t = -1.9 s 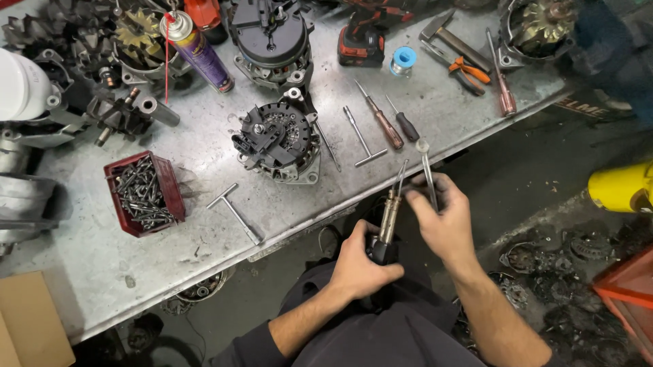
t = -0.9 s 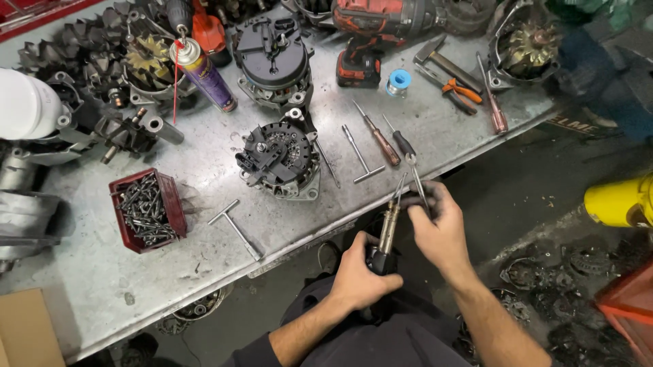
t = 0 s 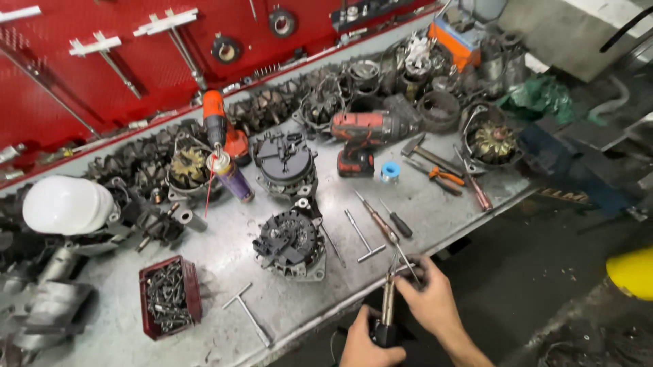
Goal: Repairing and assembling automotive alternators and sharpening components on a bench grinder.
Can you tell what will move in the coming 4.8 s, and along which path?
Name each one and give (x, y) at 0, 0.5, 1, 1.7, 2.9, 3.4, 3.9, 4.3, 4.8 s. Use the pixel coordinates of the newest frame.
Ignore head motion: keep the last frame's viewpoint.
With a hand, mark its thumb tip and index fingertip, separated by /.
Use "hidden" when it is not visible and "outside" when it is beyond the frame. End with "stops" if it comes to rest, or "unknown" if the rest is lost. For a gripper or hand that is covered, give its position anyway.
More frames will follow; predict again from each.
black soldering gun: (385, 328) (378, 317) (381, 298) (403, 255) (453, 236) (460, 236) stops
small silver combination wrench: (407, 263) (401, 251) (404, 230) (414, 200) (432, 212) stops
bent wire soldering tip: (393, 267) (389, 253) (391, 238) (395, 196) (427, 178) (436, 178) stops
left hand: (397, 350)/(383, 322) (391, 338)/(373, 308) (394, 317)/(380, 291) (419, 267)/(400, 250) (471, 241)/(439, 231) (480, 241)/(446, 230) stops
right hand: (398, 281)/(402, 263) (387, 272)/(400, 251) (392, 253)/(398, 235) (413, 209)/(419, 198) (438, 192)/(424, 177) (446, 192)/(434, 174) (448, 193)/(439, 171) (441, 184)/(424, 179) (438, 182)/(425, 180)

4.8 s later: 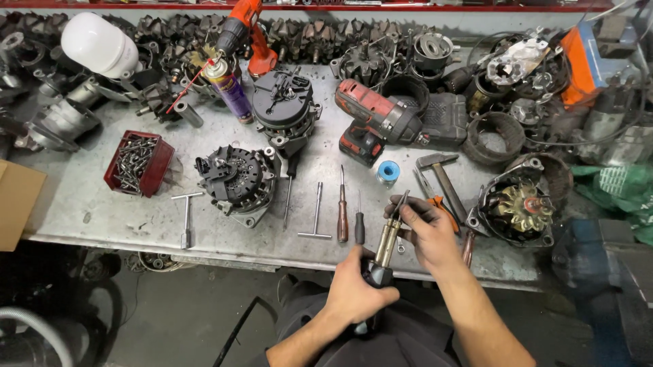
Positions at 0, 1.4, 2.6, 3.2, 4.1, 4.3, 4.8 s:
black soldering gun: (380, 272) (370, 274) (364, 250) (381, 233) hidden hidden hidden
bent wire soldering tip: (400, 205) (398, 199) (431, 268) (420, 356) outside outside outside
left hand: (390, 291)/(374, 262) (381, 291)/(369, 264) (371, 264)/(365, 240) (394, 211)/(364, 197) (427, 265)/(421, 250) outside outside
right hand: (404, 211)/(396, 200) (407, 199)/(406, 202) (445, 276)/(437, 279) outside outside outside outside

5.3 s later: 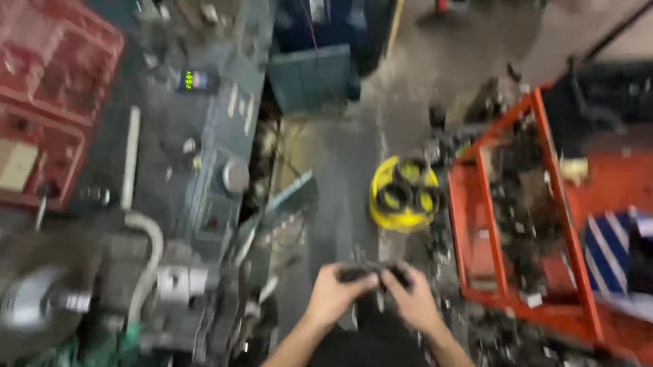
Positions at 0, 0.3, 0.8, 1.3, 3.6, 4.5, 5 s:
bent wire soldering tip: (367, 265) (336, 178) (351, 78) outside outside outside outside
left hand: (371, 284)/(375, 274) (339, 188)/(337, 181) (354, 81)/(353, 81) outside outside outside outside
right hand: (386, 277)/(382, 277) (355, 188)/(357, 185) (367, 86)/(365, 89) outside outside outside outside

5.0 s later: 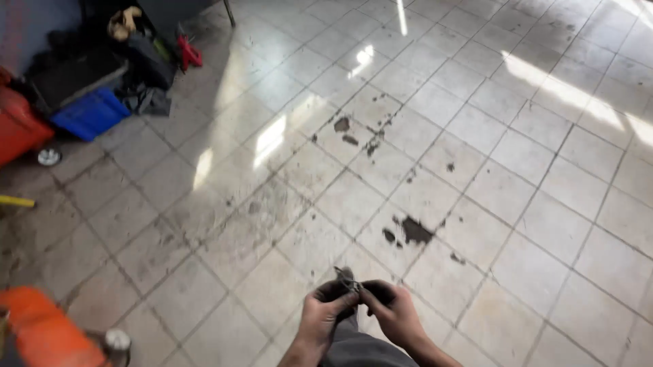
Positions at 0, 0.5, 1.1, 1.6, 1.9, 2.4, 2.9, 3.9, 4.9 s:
bent wire soldering tip: (347, 279) (404, 84) outside outside outside outside outside outside outside
left hand: (352, 298)/(351, 291) (408, 82)/(409, 87) outside outside outside outside outside outside outside
right hand: (363, 298)/(359, 296) (412, 99)/(408, 102) outside outside outside outside outside outside outside

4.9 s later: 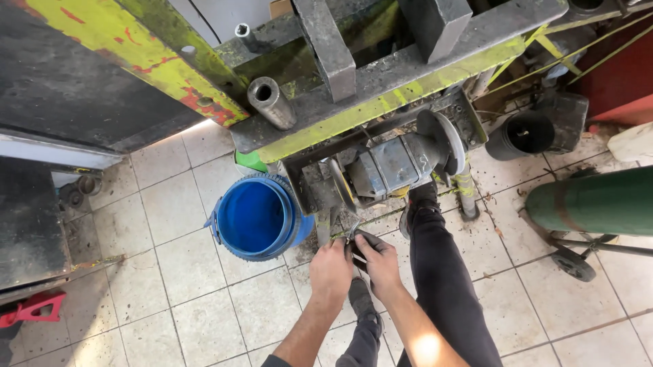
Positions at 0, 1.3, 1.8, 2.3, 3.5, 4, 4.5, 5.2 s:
left hand: (347, 250)/(343, 245) (350, 230)/(343, 238) (348, 235)/(340, 242) (349, 234)/(341, 241) (358, 245)/(358, 251) (359, 245)/(357, 248) (358, 245)/(356, 248) (345, 234)/(342, 243)
right hand: (359, 240)/(354, 237) (350, 232)/(348, 227) (347, 234)/(346, 228) (348, 235)/(347, 228) (359, 232)/(358, 231) (360, 232)/(357, 230) (359, 232)/(356, 229) (354, 230)/(352, 231)

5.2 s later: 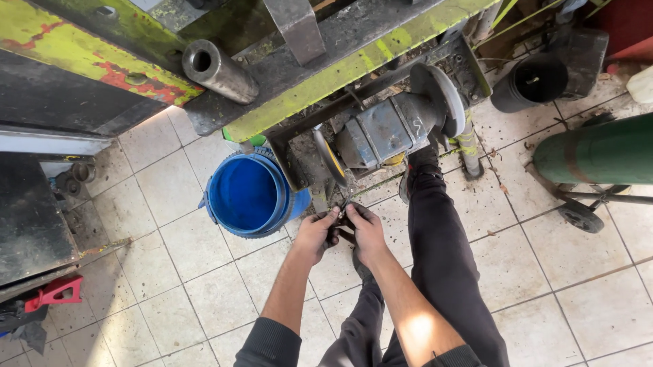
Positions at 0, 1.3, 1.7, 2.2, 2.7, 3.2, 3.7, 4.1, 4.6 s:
bent wire soldering tip: (342, 204) (332, 194) (333, 193) (333, 193) (334, 194) (333, 196) (333, 198) (334, 196) (337, 194)
left hand: (338, 208)/(337, 218) (319, 212)/(322, 197) (320, 210)/(323, 197) (321, 210)/(325, 196) (319, 212)/(323, 196) (317, 217)/(320, 201) (327, 211)/(323, 211) (325, 202)/(322, 201) (326, 201)/(324, 199)
right hand: (347, 203)/(347, 204) (339, 198)/(337, 197) stops

